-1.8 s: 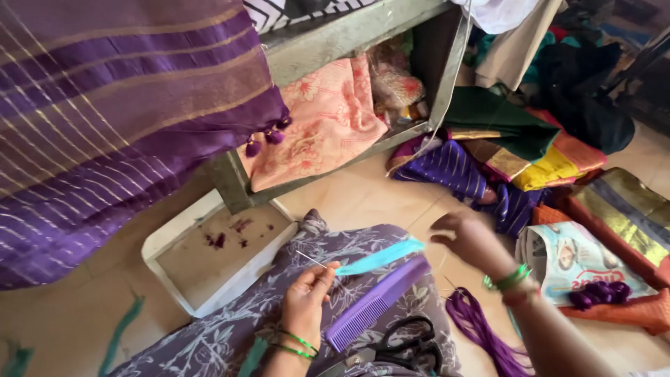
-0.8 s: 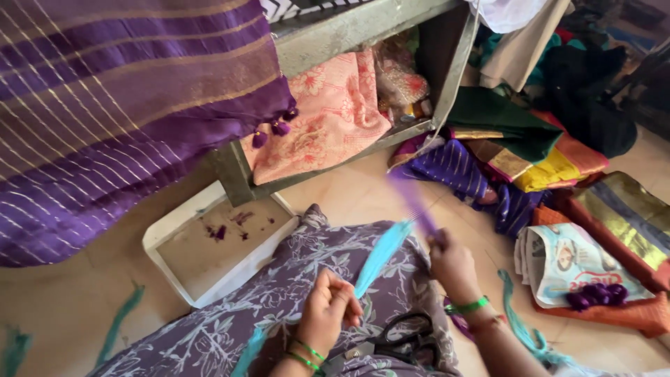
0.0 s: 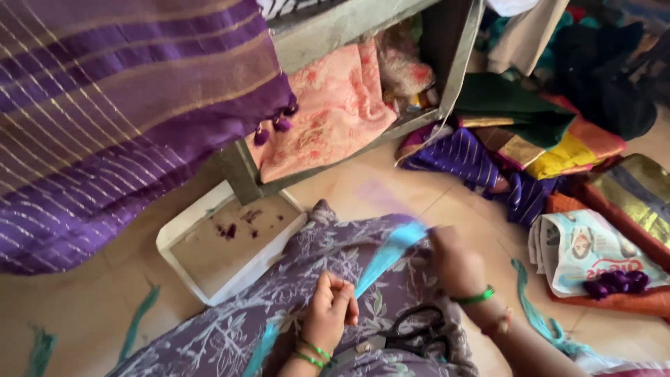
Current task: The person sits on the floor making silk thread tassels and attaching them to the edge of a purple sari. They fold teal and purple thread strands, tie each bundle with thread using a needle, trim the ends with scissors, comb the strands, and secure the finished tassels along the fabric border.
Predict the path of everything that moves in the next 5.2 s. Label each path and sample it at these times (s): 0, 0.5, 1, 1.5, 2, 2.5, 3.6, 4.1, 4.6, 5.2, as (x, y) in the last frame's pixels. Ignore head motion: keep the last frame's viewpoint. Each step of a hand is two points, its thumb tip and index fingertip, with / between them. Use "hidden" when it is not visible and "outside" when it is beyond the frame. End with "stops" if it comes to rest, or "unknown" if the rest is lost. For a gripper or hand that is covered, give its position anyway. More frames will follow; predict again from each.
purple comb: (403, 215) (414, 214) (398, 242) (435, 212) (391, 251) (436, 221) hidden hidden hidden hidden
teal thread bundle: (385, 257) (387, 253) (382, 256) (379, 256) (374, 259) (379, 255) (229, 256) (347, 180) (418, 148) (312, 209)
purple sari with gold stripes: (131, 115) (131, 115) (131, 115) (131, 115) (131, 115) (131, 115) (131, 115) (131, 115) (66, 153) (57, 132)
sewing needle: hidden hidden hidden hidden hidden hidden (257, 233) (417, 92) hidden hidden
left hand: (350, 287)/(347, 290) (347, 283)/(343, 288) (339, 275)/(335, 280) (331, 279)/(327, 284) (331, 282)/(329, 287) (332, 279)/(329, 285) (317, 237)/(304, 238) (331, 214)/(332, 232) (278, 161)/(281, 153) (290, 184)/(297, 194)
right hand: (432, 242)/(433, 234) (447, 241)/(441, 229) (429, 248)/(422, 236) (440, 232)/(437, 226) (419, 258)/(411, 241) (451, 243)/(445, 235) (360, 238)/(346, 219) (409, 93)/(395, 84) (345, 172)/(341, 164) (325, 185)/(318, 190)

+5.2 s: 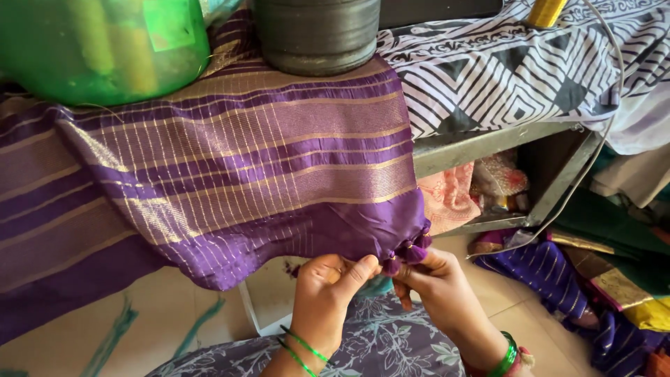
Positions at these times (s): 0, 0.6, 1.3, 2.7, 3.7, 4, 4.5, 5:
teal thread bundle: (377, 285) (371, 292) hidden (418, 198) (378, 296) (368, 290) (368, 276) (355, 261)
purple sari with gold stripes: (220, 178) (225, 180) (221, 183) (231, 179) (226, 171) (223, 172) (232, 163) (228, 161)
sewing needle: hidden hidden (423, 245) (609, 83) hidden hidden hidden hidden
left hand: (370, 263)/(372, 272) (370, 267)/(378, 274) (361, 250)/(355, 281) (366, 235)/(376, 237) (377, 253)/(385, 252) (363, 254)/(375, 255) (365, 243)/(368, 243) (369, 229)/(362, 237)
right hand: (395, 267)/(387, 269) (399, 271)/(388, 269) (436, 249)/(448, 242) (577, 89)/(587, 91) (410, 346)/(400, 357) (388, 255)/(379, 257) (378, 253)/(374, 251) outside

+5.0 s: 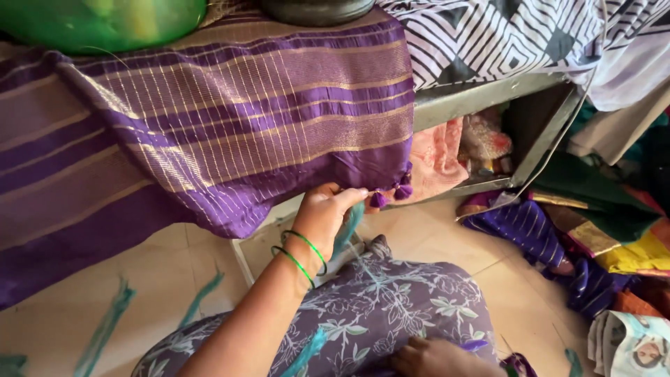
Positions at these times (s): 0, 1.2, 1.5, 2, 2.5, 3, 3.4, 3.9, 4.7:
purple comb: (461, 349) (424, 205) (428, 202) (427, 238) (424, 202) (424, 236) (426, 233) hidden hidden
teal thread bundle: (350, 223) (362, 238) (365, 245) (365, 233) (359, 244) (366, 228) (367, 233) (372, 231) (375, 239)
purple sari with gold stripes: (215, 131) (210, 141) (205, 135) (213, 138) (208, 132) (217, 133) (220, 132) (214, 152) (221, 152)
left hand: (362, 191)/(355, 200) (370, 194)/(378, 210) (370, 196)/(379, 209) (371, 196)/(374, 209) (369, 194)/(375, 210) (367, 195)/(372, 208) (370, 197)/(375, 212) (371, 225)/(380, 231) (375, 225)/(376, 226)
right hand: (409, 368)/(401, 361) (455, 222)/(422, 202) (448, 223)/(424, 208) (442, 230)/(419, 221) (435, 220)/(413, 205) (434, 234)/(411, 225) (436, 245)/(416, 234) (404, 245)/(397, 229) (385, 225)/(375, 216)

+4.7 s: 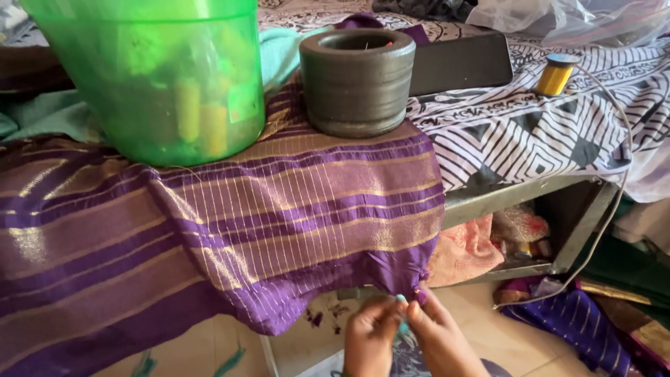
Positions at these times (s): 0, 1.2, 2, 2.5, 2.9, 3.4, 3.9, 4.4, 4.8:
teal thread bundle: (403, 319) hidden (409, 306) (397, 320) (401, 332) (397, 329) (392, 336) (390, 339) (388, 341)
thin gold thread: (188, 171) (194, 175) (416, 334) (419, 306) (405, 325) (414, 316) (406, 309) stops
left hand: (403, 305)/(403, 305) (409, 294)/(411, 296) (405, 289)/(412, 295) (393, 287)/(401, 289) (398, 289)/(404, 293) (396, 287)/(404, 290) (405, 302)/(409, 307) (395, 307)/(400, 311) (391, 304)/(390, 293)
right hand: (413, 304)/(402, 294) (191, 185)/(217, 176) (448, 342)/(448, 345) (476, 323)/(453, 294) (424, 359)/(414, 305) (432, 327)/(431, 320) (422, 307)/(418, 302) (386, 304)/(377, 296) (391, 286)/(386, 281)

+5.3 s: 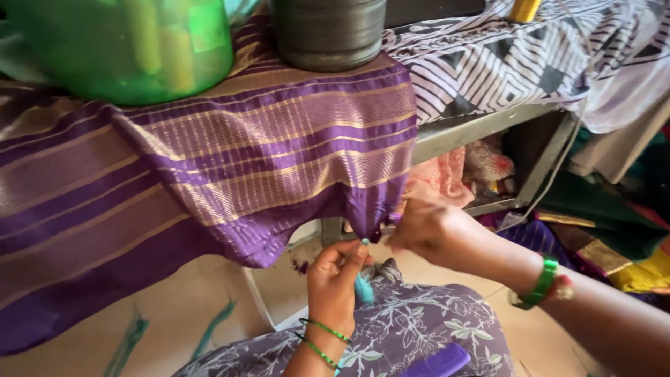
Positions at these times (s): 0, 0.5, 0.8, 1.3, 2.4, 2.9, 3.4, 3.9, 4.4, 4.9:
teal thread bundle: (362, 283) (357, 284) (354, 285) hidden (372, 264) (362, 250) (365, 256) (369, 261) (370, 256) (367, 262)
purple sari with gold stripes: (230, 173) (230, 178) (219, 174) (217, 178) (228, 168) (227, 166) (223, 163) (221, 166) (230, 166) (226, 164)
thin gold thread: (377, 245) (365, 241) (358, 239) hidden (364, 229) (354, 232) (355, 230) (367, 235) (377, 232) (369, 238)
left hand: (361, 251)/(362, 245) (356, 245)/(353, 242) (356, 248)/(355, 245) (354, 247)/(351, 241) (354, 232)/(354, 235) (339, 228)/(341, 233) (344, 231)/(339, 226) (372, 243)/(366, 241) (369, 241)/(369, 239) (364, 239)/(363, 241)
right hand: (394, 251)/(390, 245) (359, 225)/(358, 222) (365, 237)/(361, 226) (360, 230)/(344, 231) (373, 232)/(370, 231) (372, 232)/(370, 231) (369, 234)/(369, 234) (376, 234)/(379, 230) (384, 233)/(373, 215) (377, 238)/(372, 227)

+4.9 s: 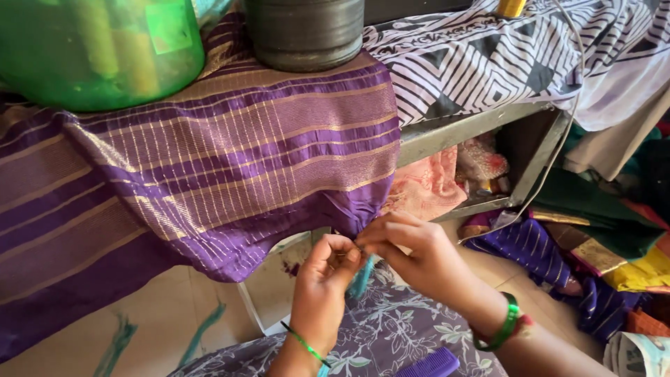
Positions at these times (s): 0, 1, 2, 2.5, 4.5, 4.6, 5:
teal thread bundle: (361, 278) (359, 266) (365, 275) (367, 275) (372, 253) (359, 248) (358, 257)
thin gold thread: (362, 251) (369, 245) (379, 241) (363, 243) (373, 254) (360, 248) (359, 294)
left hand: (358, 252)/(357, 254) (349, 246)/(365, 215) (363, 239)/(363, 241) (363, 250)/(360, 250) (371, 270)/(373, 266) (367, 267)/(366, 268) (350, 231)/(349, 233)
right hand: (371, 252)/(364, 241) (379, 250)/(375, 246) (388, 257)/(384, 248) (376, 246)/(368, 222) (387, 297)/(386, 294) (411, 354)/(410, 346) unknown

